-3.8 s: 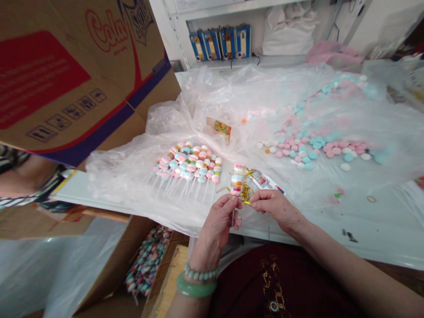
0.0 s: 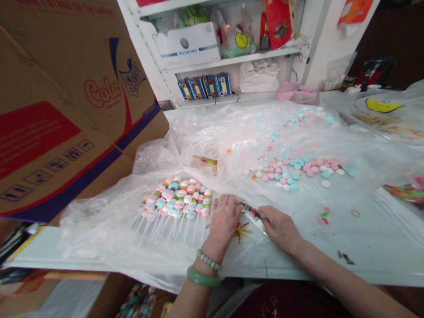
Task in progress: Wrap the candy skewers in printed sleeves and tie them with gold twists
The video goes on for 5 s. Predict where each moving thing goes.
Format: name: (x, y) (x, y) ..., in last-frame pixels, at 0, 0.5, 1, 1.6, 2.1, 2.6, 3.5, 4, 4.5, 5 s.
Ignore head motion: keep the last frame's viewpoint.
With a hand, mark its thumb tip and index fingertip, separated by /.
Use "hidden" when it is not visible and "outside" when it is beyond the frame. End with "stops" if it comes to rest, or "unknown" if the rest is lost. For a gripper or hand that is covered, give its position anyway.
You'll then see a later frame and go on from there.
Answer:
pastel candy skewer with pink bottom marshmallow: (207, 203) (207, 203) (207, 203) (207, 203) (207, 203) (207, 203) (217, 225) (215, 234) (211, 229) (209, 234)
clear printed sleeve: (255, 216) (263, 209) (259, 212) (263, 210) (210, 255) (165, 269) (177, 223) (186, 231) (193, 226) (194, 234)
left hand: (238, 206)/(238, 205) (243, 219)/(245, 220) (248, 222)/(244, 227) (249, 224)/(252, 232) (206, 240)/(210, 245) (166, 257)/(166, 259) (173, 221)/(175, 217) (182, 219)/(182, 218) (196, 224)/(196, 218) (196, 227)/(197, 222)
right hand: (267, 220)/(257, 217) (275, 208)/(271, 206) (273, 212)/(269, 213) (279, 207)/(278, 210) (221, 241)/(224, 255) (208, 242)/(209, 245) (246, 245)/(250, 254) (247, 245)/(242, 250) (235, 250)/(239, 257) (238, 250)/(241, 259)

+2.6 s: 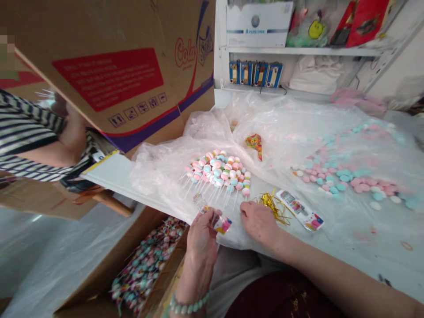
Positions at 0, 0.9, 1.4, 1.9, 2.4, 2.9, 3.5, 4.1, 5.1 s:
pastel candy skewer with pink bottom marshmallow: (246, 185) (261, 199) (257, 207) (253, 201) (249, 205) (252, 202) (253, 200) (253, 202) (251, 197)
clear printed sleeve: (213, 217) (228, 185) (241, 193) (248, 191) (246, 198) (256, 200) (257, 199) (258, 201) (256, 196)
left hand: (215, 209)/(214, 211) (224, 182)/(227, 179) (239, 181)/(240, 181) (253, 190)/(249, 186) (251, 193)/(247, 190) (263, 198)/(263, 199) (267, 196)/(266, 196) (262, 194)/(260, 194) (274, 201)/(277, 207)
right hand: (244, 212)/(243, 215) (296, 224)/(297, 232) (294, 224)/(287, 227) (281, 225)/(281, 232) (280, 227)/(282, 235) (275, 223)/(277, 229) (274, 222)/(273, 229) (279, 225)/(280, 231) (283, 219)/(270, 222)

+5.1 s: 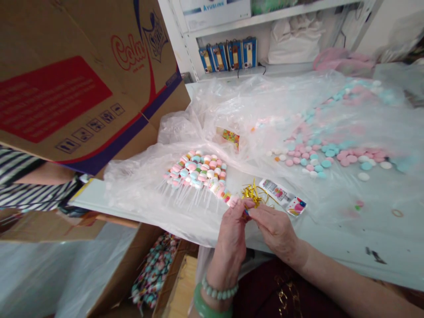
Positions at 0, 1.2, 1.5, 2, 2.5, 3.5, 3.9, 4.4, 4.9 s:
pastel candy skewer with pink bottom marshmallow: (227, 197) (263, 186) (238, 179) (210, 181) (197, 184) (248, 182) (243, 182) (231, 183) (235, 182)
clear printed sleeve: (227, 197) (263, 186) (238, 179) (210, 181) (197, 184) (248, 182) (243, 182) (231, 183) (235, 182)
gold twist tie: hidden hidden hidden hidden (244, 208) (253, 201) (249, 207) (248, 196) (252, 193)
left hand: (243, 200)/(249, 204) (262, 207)/(263, 219) (236, 195)/(237, 202) (214, 197)/(213, 201) (202, 200)/(204, 205) (246, 199)/(244, 206) (243, 198)/(240, 207) (235, 197)/(233, 206) (238, 196)/(237, 203)
right hand: (256, 215)/(245, 220) (253, 194)/(258, 191) (271, 184)/(268, 185) (271, 199)/(266, 203) (235, 192)/(234, 197) (258, 206)/(257, 206) (254, 211)/(254, 210) (257, 199)/(259, 206) (263, 193)/(263, 200)

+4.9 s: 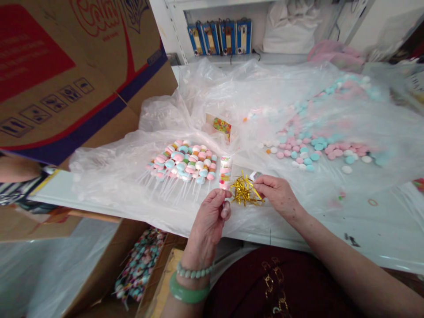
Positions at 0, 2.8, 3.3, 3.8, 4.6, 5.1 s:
pastel candy skewer with pink bottom marshmallow: (225, 175) (182, 306) hidden hidden hidden hidden
clear printed sleeve: (225, 175) (182, 306) hidden hidden hidden hidden
clear printed sleeve: (258, 178) (258, 178) (258, 178) (258, 178) (285, 186) (247, 203)
gold twist tie: (242, 186) (205, 291) hidden hidden hidden hidden
left hand: (227, 189)/(226, 196) outside/(193, 309) unknown
right hand: (254, 186)/(253, 193) (202, 275)/(216, 286) (211, 245)/(212, 256) (277, 191)/(276, 184) (289, 185)/(286, 188) (254, 197)/(257, 203)

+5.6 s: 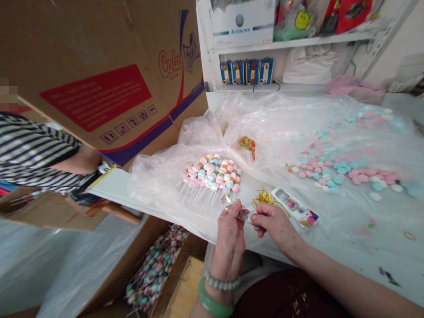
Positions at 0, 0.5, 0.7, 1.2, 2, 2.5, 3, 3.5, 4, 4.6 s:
pastel candy skewer with blue ends: (237, 180) (237, 180) (237, 180) (237, 180) (249, 180) (250, 200) (243, 208) (247, 212) stops
clear printed sleeve: (243, 214) (240, 213) (235, 214) (205, 204) (206, 204) (204, 201) (206, 203) (210, 205) (213, 207) (214, 208)
left hand: (242, 201)/(242, 205) (237, 203)/(238, 209) (232, 202)/(232, 208) (201, 200)/(200, 201) (202, 201)/(202, 200) (200, 201)/(200, 199) (203, 201)/(204, 199) (203, 200)/(204, 198) (208, 204)/(209, 201) (208, 205)/(209, 202)
right hand: (252, 218)/(255, 222) (249, 213)/(252, 223) (243, 214)/(246, 225) (239, 198)/(239, 201) (259, 194)/(265, 200) (279, 219)/(283, 231) (273, 224)/(275, 235) (281, 221)/(276, 225) (283, 218)/(277, 221) (282, 218)/(277, 221)

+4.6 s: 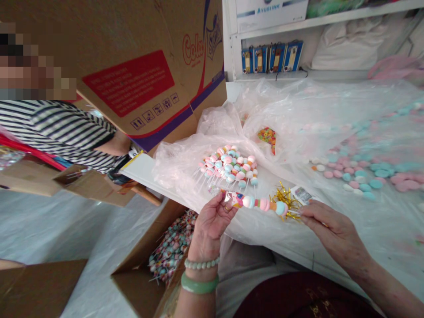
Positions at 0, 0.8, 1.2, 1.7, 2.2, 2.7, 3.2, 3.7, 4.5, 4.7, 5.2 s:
pastel candy skewer with blue ends: (265, 204) (269, 203) (267, 202) (265, 205) (263, 204) (262, 200) (261, 197) (261, 191) (252, 191) (249, 193) (262, 190)
clear printed sleeve: (229, 198) (233, 195) (235, 193) (241, 197) (245, 196) (252, 194) (258, 196) (260, 191) (251, 191) (248, 193) (261, 190)
left hand: (223, 195)/(225, 192) (225, 193)/(227, 193) (226, 191)/(228, 191) (234, 190)/(236, 191) (238, 191)/(239, 191) (253, 191)/(254, 190) (258, 191)/(259, 189) (280, 202)/(275, 198) (273, 198)/(279, 206) (268, 197)/(276, 201) (284, 207)/(285, 210)
right hand: (304, 217)/(298, 220) (315, 224)/(302, 217) (308, 219)/(302, 219) (296, 220)/(297, 228) (294, 221)/(294, 227) (291, 222)/(291, 230) (284, 222)/(285, 226) (285, 220)/(285, 223) (281, 218)/(271, 218) (276, 217)/(268, 212) (278, 206)/(278, 215)

